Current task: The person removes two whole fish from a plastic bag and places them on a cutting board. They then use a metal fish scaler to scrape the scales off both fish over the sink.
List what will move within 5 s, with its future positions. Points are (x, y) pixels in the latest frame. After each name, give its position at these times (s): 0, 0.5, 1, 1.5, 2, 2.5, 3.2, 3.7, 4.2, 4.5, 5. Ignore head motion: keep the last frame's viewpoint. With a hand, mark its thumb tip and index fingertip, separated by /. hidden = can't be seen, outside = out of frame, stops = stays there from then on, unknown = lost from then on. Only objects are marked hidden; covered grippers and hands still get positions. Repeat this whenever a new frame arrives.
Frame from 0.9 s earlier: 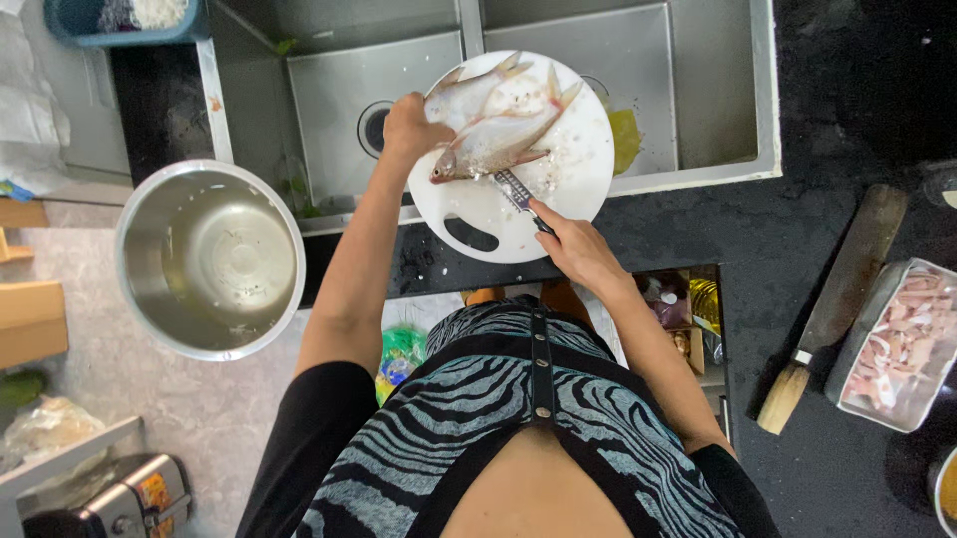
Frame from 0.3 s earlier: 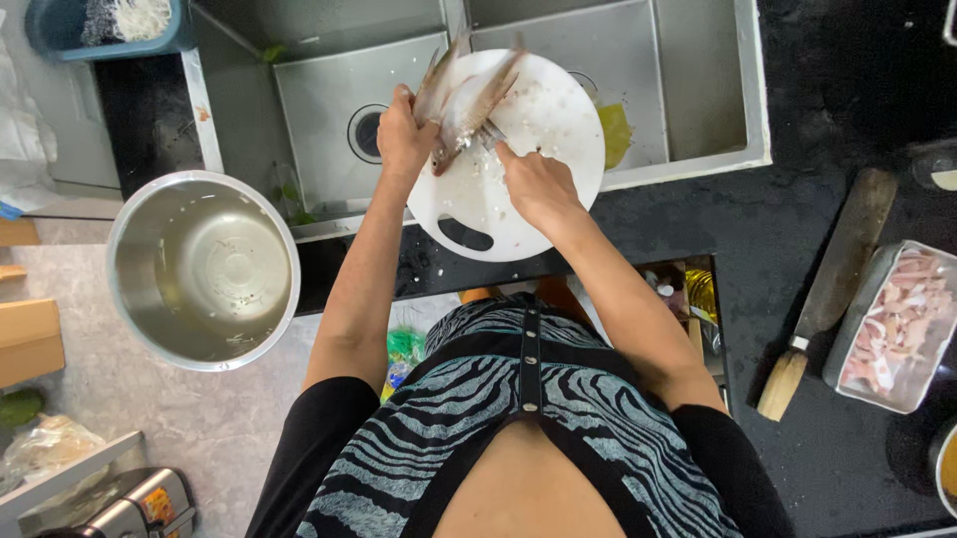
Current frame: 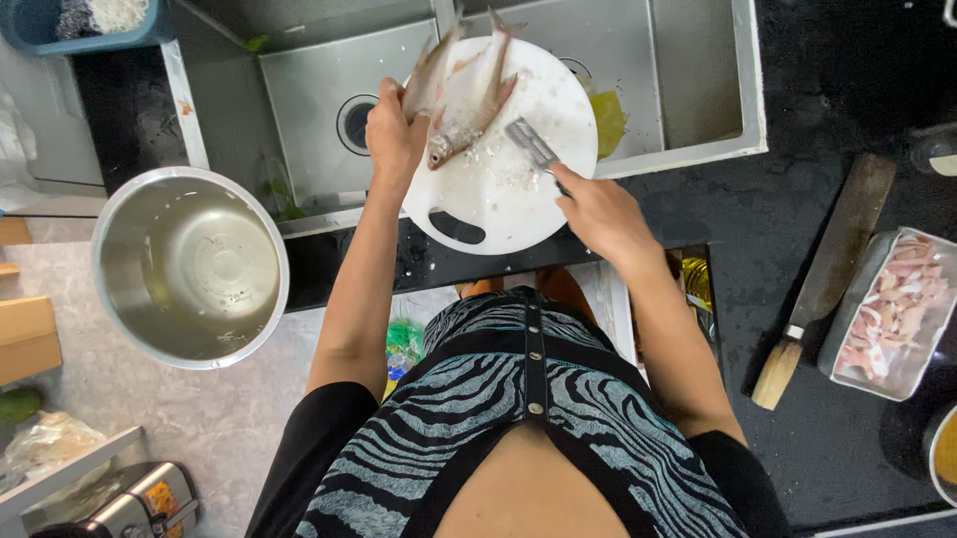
smaller silvery whole fish: (428, 81) (533, 145) (527, 147) (527, 143) (498, 131) stops
larger whole fish with reddish fins: (473, 97) (473, 97) (473, 97) (473, 97) (487, 73) (423, 83) (442, 81) (398, 91) (396, 85) (379, 82) (398, 106)
metal fish scaler with black handle: (534, 146) (575, 128) (554, 153) (554, 145) (597, 139) (458, 99) (514, 72) (464, 96) (451, 91) (515, 59) (399, 110)
left hand: (421, 113)/(402, 91) (521, 174)/(493, 123) (513, 182)/(498, 117) (530, 180)/(509, 123) (465, 104)/(472, 65) (422, 120)/(417, 95) (429, 134)/(427, 105) (396, 130)/(389, 113) (392, 137)/(387, 110) (372, 125)/(361, 87) (360, 147)/(354, 114)
right hand: (562, 196)/(555, 159) (578, 184)/(589, 147) (550, 219)/(567, 177) (553, 204)/(572, 165) (586, 207)/(602, 168) (483, 173)/(483, 122) (516, 153)/(520, 105) (504, 156)/(490, 109) (491, 151)/(471, 106) (529, 142)/(530, 92) (462, 156)/(435, 121)

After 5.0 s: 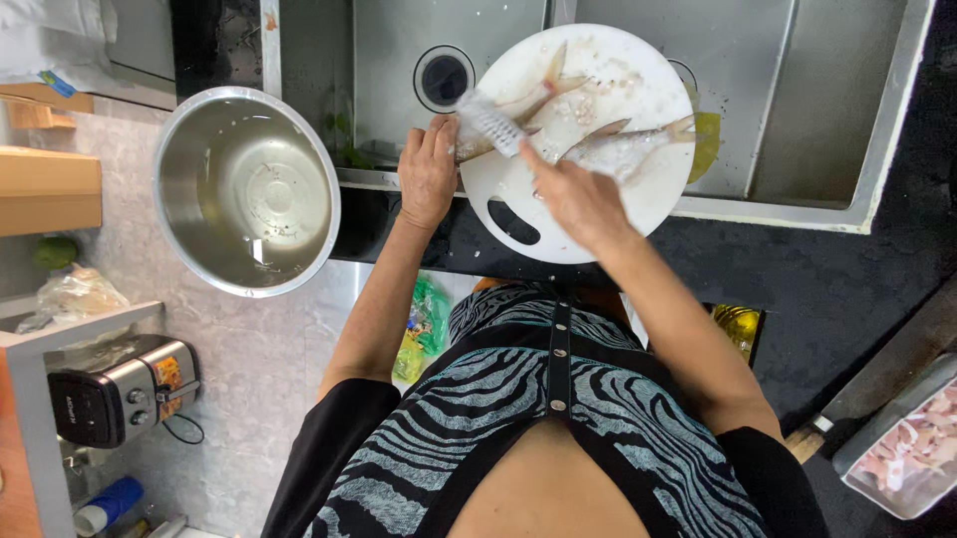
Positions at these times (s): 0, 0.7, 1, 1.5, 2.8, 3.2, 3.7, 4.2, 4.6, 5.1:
smaller silvery whole fish: (610, 155) (610, 155) (610, 155) (610, 155) (550, 185) (543, 181) (529, 179) (530, 171) (540, 166) (544, 152)
larger whole fish with reddish fins: (495, 123) (671, 57) (696, 122) (698, 100) (669, 152) stops
metal fish scaler with black handle: (496, 127) (796, 178) (827, 213) (775, 200) (585, 162) (565, 184) (544, 211) (549, 217) (549, 226) (550, 189)
left hand: (446, 153)/(450, 122) (636, 62)/(660, 39) (690, 104)/(702, 96) (681, 82)/(692, 72) (546, 200)/(521, 174) (533, 185)/(519, 169) (523, 180)/(513, 168) (529, 181)/(508, 160) (533, 174)/(511, 153) (535, 172)/(511, 149)
right hand: (546, 183)/(529, 144) (753, 244)/(786, 211) (787, 278)/(824, 246) (764, 270)/(787, 232) (578, 221)/(595, 188) (558, 237)/(575, 203) (543, 273)/(560, 237) (551, 255)/(568, 219) (546, 258)/(560, 224) (549, 264)/(565, 228)

